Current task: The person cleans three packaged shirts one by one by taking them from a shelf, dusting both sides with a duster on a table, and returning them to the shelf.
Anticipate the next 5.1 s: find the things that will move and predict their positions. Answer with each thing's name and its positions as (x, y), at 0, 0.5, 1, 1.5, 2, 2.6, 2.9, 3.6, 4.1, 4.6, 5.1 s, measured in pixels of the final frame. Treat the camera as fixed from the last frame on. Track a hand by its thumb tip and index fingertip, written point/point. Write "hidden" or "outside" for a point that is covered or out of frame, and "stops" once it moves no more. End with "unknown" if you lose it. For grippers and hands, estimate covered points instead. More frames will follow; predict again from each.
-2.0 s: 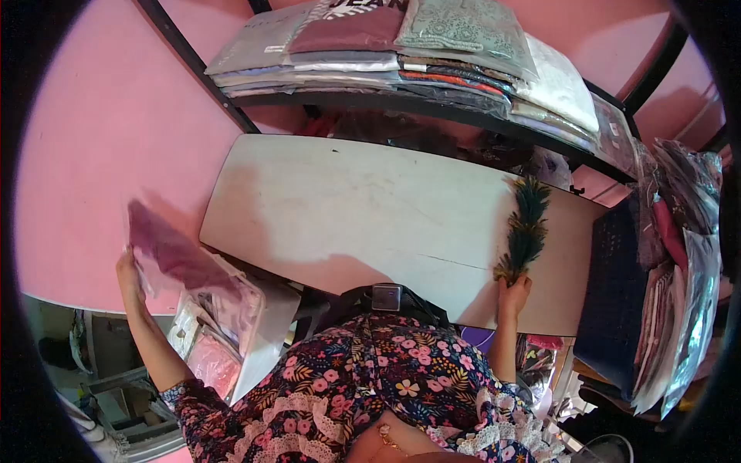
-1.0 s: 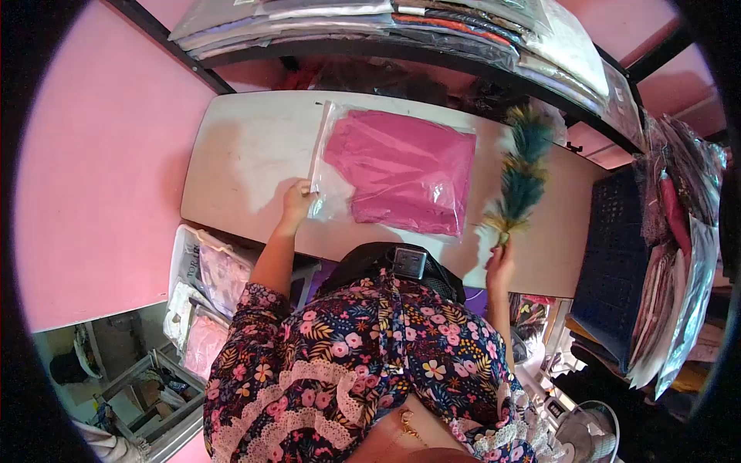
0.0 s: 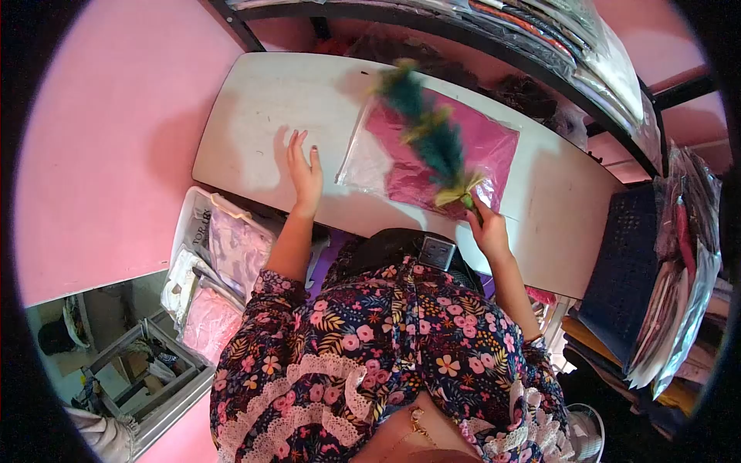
green and yellow feather duster: (433, 139) (421, 155) (420, 125) (454, 134) (478, 122) (489, 123) (503, 138) (480, 167) (510, 167) (499, 143) (481, 122)
left hand: (313, 148)/(304, 132) (372, 179)/(371, 149) (373, 180)/(373, 150) (373, 182)/(374, 151) (380, 190)/(379, 161) (379, 173)/(378, 142) stops
right hand: (467, 214)/(471, 200) (471, 216)/(474, 200) (462, 182)/(469, 169) (490, 202)/(496, 189) (495, 192)/(509, 175) (507, 195)/(512, 174) (506, 208)/(517, 189) (492, 241)/(500, 234) (502, 234)/(506, 229) (500, 213)/(510, 209) (493, 188)/(504, 185)

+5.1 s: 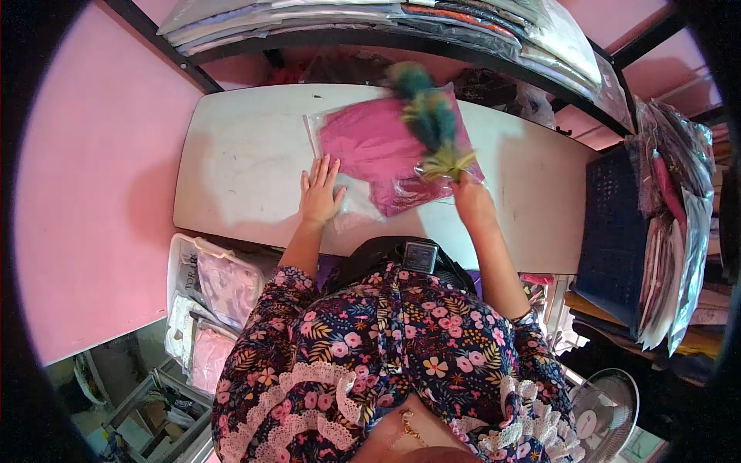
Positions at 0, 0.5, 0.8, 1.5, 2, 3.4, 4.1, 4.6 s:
green and yellow feather duster: (431, 120) (462, 139) (445, 165) (510, 164) (531, 173) (520, 166) (361, 203) (387, 132)
left hand: (343, 189)/(336, 160) (343, 189)/(335, 160) (342, 191)/(336, 161) (334, 190)/(330, 164) (323, 152)/(316, 150) (319, 198)/(318, 197) (289, 190)/(291, 185) (318, 177)/(295, 156)
right hand: (453, 182)/(464, 178) (469, 208)/(479, 201) (466, 234)/(475, 222) (507, 226)/(518, 218) (470, 117)/(478, 113) (510, 221)/(520, 214) (428, 232)/(420, 212) (441, 190)/(444, 175)

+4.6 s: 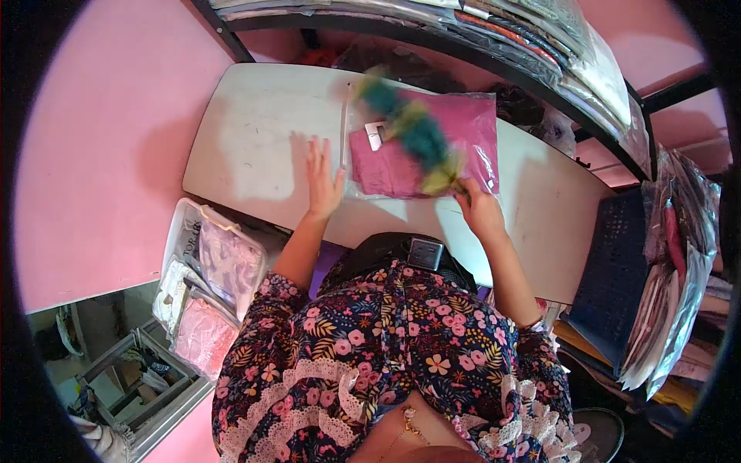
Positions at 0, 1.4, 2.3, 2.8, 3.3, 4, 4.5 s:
green and yellow feather duster: (415, 132) (469, 121) (414, 181) (396, 196) (421, 217) (410, 189) (402, 153)
left hand: (339, 165)/(320, 140) (362, 189)/(357, 157) (359, 189)/(355, 157) (355, 194)/(354, 164) (355, 183)/(356, 157) (354, 183)/(354, 158) (360, 184)/(360, 159)
right hand: (459, 199)/(464, 185) (508, 180)/(514, 174) (457, 245)/(465, 236) (459, 249)/(465, 240) (480, 272)/(484, 263) (467, 255)/(473, 242) (459, 206)/(463, 195)

